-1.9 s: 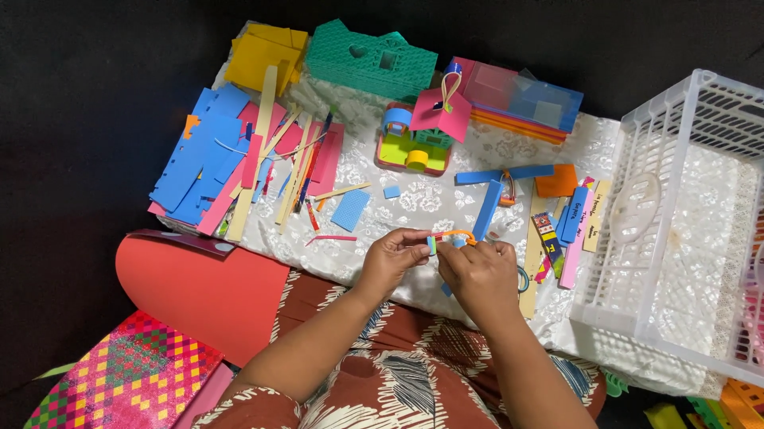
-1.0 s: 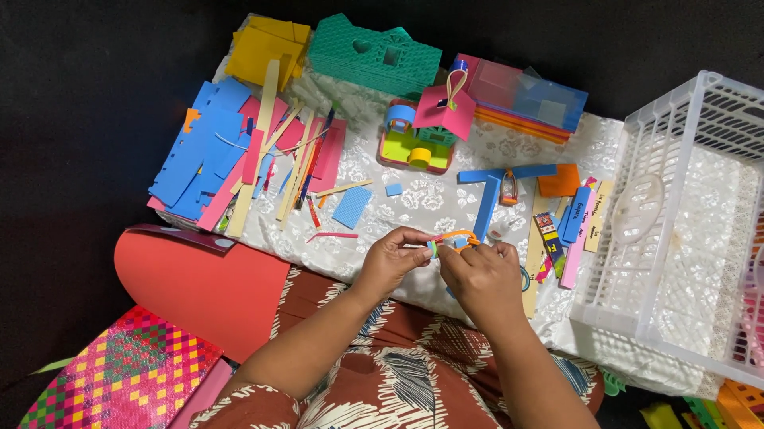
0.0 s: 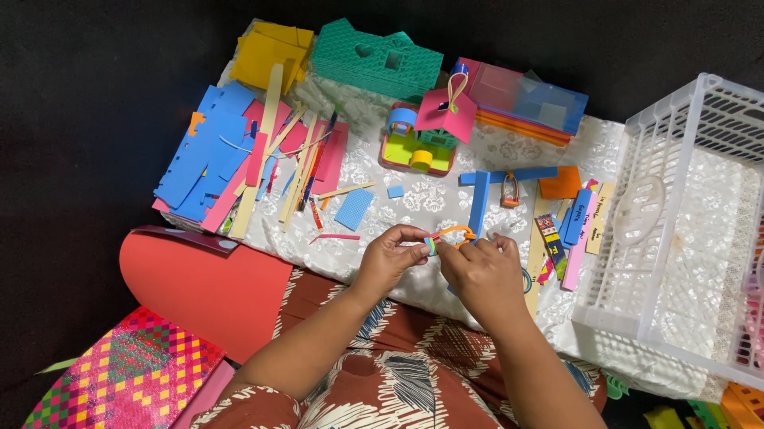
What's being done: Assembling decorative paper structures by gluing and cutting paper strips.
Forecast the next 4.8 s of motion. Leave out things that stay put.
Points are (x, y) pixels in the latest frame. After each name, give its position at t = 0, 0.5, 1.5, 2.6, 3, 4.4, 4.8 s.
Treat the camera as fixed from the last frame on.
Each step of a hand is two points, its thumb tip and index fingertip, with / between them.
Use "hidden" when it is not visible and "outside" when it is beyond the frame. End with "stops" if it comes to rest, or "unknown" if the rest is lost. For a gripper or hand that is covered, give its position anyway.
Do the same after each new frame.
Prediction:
small blue paper square: (430, 247) (431, 246) (404, 234) (421, 239) (425, 239) (438, 249) (438, 249)
blue paper strip with orange loop: (477, 211) (480, 212) (518, 119) (502, 128) stops
scissors: (526, 279) (526, 279) (526, 279) (526, 279) (502, 267) (462, 281) (457, 281)
white glue bottle: hidden hidden (498, 235) (485, 212) (477, 216) stops
left hand: (430, 249)/(426, 234) (431, 251)/(427, 236) (406, 241)/(399, 231) (422, 243)/(420, 232) (425, 243)/(423, 234) (438, 254)/(435, 245) (439, 253)/(435, 245)
right hand: (449, 251)/(442, 249) (449, 252)/(443, 250) (546, 146)/(528, 141) (479, 220)/(488, 215) (502, 278)/(515, 258) (444, 298)/(450, 268) (444, 297)/(452, 266)

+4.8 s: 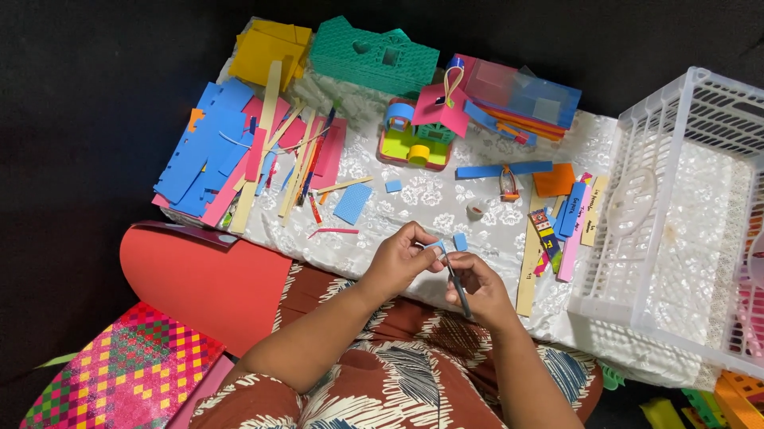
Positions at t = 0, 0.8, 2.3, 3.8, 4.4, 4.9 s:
small blue paper square: (436, 248) (439, 250) (441, 244) (463, 219) (467, 224) (470, 225)
scissors: (456, 281) (458, 281) (462, 276) (496, 267) (486, 270) (489, 268)
left hand: (437, 252)/(433, 244) (440, 253)/(436, 245) (442, 249)/(438, 241) (460, 224)/(457, 213) (462, 234)/(469, 235) (465, 236)/(472, 237)
right hand: (442, 295)/(450, 265) (442, 296)/(452, 266) (444, 288)/(454, 260) (477, 276)/(493, 253) (470, 282)/(468, 253) (469, 280)/(469, 250)

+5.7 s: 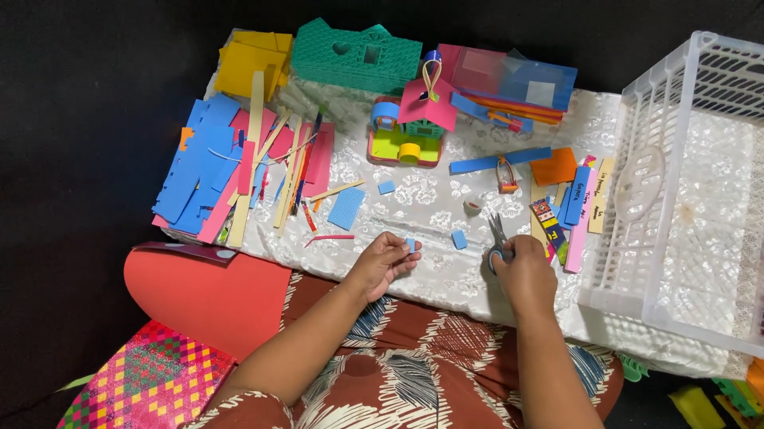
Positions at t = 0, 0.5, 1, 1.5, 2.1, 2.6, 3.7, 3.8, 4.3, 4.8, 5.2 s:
small blue paper square: (411, 245) (404, 255) (395, 258) (408, 257) (417, 252) stops
long cream paper strip: (252, 143) (252, 143) (252, 143) (252, 143) (252, 143) (256, 128) (190, 69) (174, 56) (211, 122) (212, 200) (203, 201)
long pink paper strip: (221, 206) (221, 206) (221, 206) (221, 206) (221, 206) (221, 206) (221, 206) (221, 206) (221, 206) (221, 206) (290, 205)
left hand: (408, 246)/(400, 243) (402, 257)/(405, 246) (393, 262)/(390, 255) (380, 237)/(377, 233) (287, 196)/(275, 189) (261, 143)/(241, 137) (181, 51)/(172, 48) (159, 35)/(148, 28) (216, 166)/(198, 160) (219, 218)/(203, 204) (206, 211)/(195, 207)
right hand: (496, 259)/(509, 253) (489, 245)/(498, 237) (439, 227)/(434, 212) (405, 264)/(404, 245) (409, 260)/(412, 236) (413, 261)/(416, 239) (419, 263)/(421, 241) (419, 262)/(421, 241) (421, 257)/(417, 247) (418, 256)/(415, 247) (416, 258)/(419, 239)

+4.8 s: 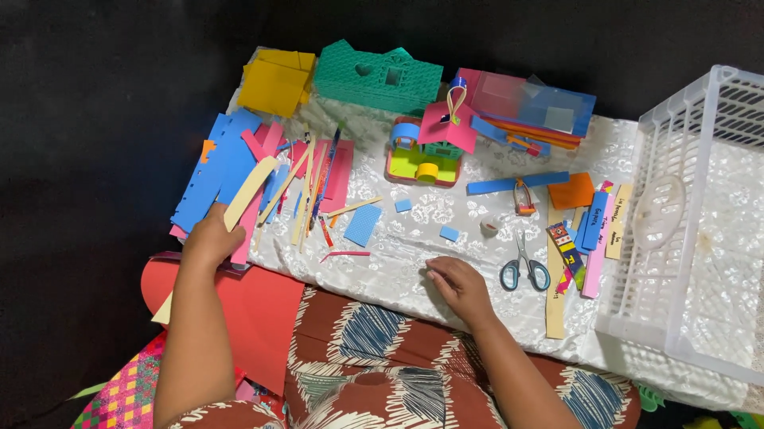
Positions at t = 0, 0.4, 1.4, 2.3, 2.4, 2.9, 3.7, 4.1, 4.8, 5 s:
small blue paper square: (433, 270) (432, 269) (442, 277) (427, 282) (431, 285) (437, 301) (455, 296) (460, 288) (472, 281) (461, 288)
long cream paper strip: (234, 212) (226, 213) (397, 262) (404, 272) (404, 273) (400, 278) (258, 177) (232, 170) stops
long pink paper strip: (247, 229) (310, 228) (456, 225) (453, 241) (449, 262) (497, 278) (497, 263) (497, 258) (492, 231) (463, 193)
left hand: (239, 229)/(225, 215) (227, 222)/(218, 218) (405, 273)/(401, 261) (415, 288)/(411, 275) (418, 293)/(414, 279) (413, 305)/(408, 280) (251, 170)/(256, 163) (299, 186)/(289, 170) (412, 270)/(407, 269) (404, 262)/(399, 264)
right hand: (431, 273)/(428, 264) (428, 275)/(432, 256) (435, 290)/(437, 265) (425, 295)/(430, 274) (422, 296)/(428, 273) (434, 308)/(440, 294) (447, 307)/(455, 288) (453, 301)/(460, 280) (467, 292)/(476, 276) (460, 300)/(465, 280)

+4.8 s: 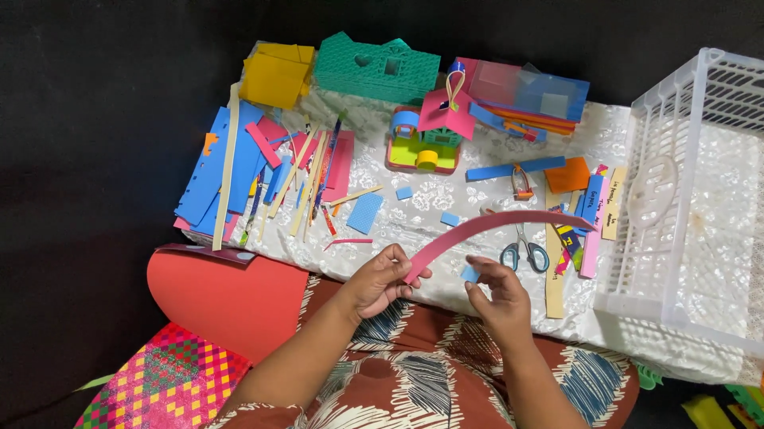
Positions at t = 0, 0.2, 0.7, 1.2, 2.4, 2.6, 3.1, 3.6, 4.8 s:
small blue paper square: (469, 274) (458, 281) (419, 278) (418, 268) (439, 243) (434, 257) stops
small blue paper rectangle: (449, 219) (449, 219) (449, 219) (449, 219) (449, 219) (449, 219) (438, 225) (442, 220) (345, 190)
long pink paper strip: (489, 220) (461, 182) (426, 174) (418, 173) (370, 162) (352, 165) (321, 141) (241, 131) (292, 173)
left hand: (410, 263)/(404, 263) (401, 256)/(396, 257) (403, 254)/(397, 252) (406, 257)/(399, 254) (393, 246)/(386, 242) (387, 240)/(379, 235) (350, 213)/(347, 217) (316, 203)/(313, 206) (340, 232)/(335, 237)
right hand: (465, 285)/(474, 268) (458, 292)/(463, 272) (428, 283)/(419, 272) (430, 279)/(414, 274) (447, 258)/(442, 250) (439, 266)/(437, 259) (445, 232)/(448, 224) (445, 232)/(445, 218) (418, 224)/(420, 219)

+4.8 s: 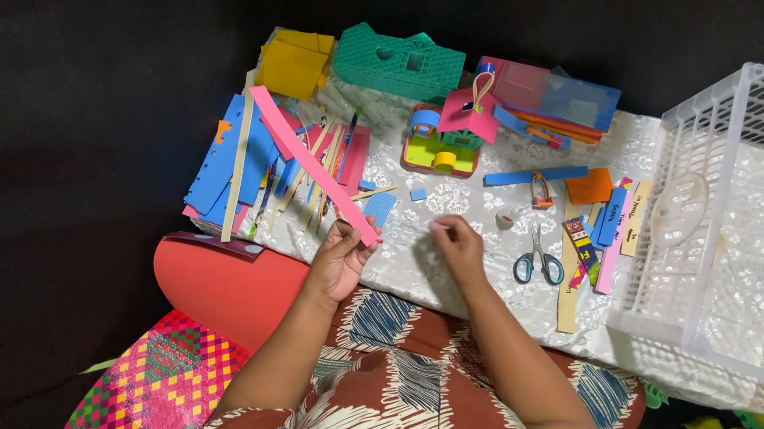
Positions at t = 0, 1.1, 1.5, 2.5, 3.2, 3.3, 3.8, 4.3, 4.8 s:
white glue bottle: (504, 220) (553, 292) (520, 306) (502, 305) (505, 310) stops
long pink paper strip: (312, 166) (327, 207) (331, 215) (334, 225) (339, 228) (339, 227) (340, 230) (345, 232) (349, 234)
left hand: (356, 229)/(351, 234) (412, 273)/(412, 244) (415, 280)/(414, 251) (420, 284)/(418, 257) (422, 287)/(421, 260) stops
right hand: (435, 226)/(437, 221) (548, 308)/(560, 281) (510, 318)/(522, 289) (494, 317)/(502, 288) (499, 318)/(504, 292) stops

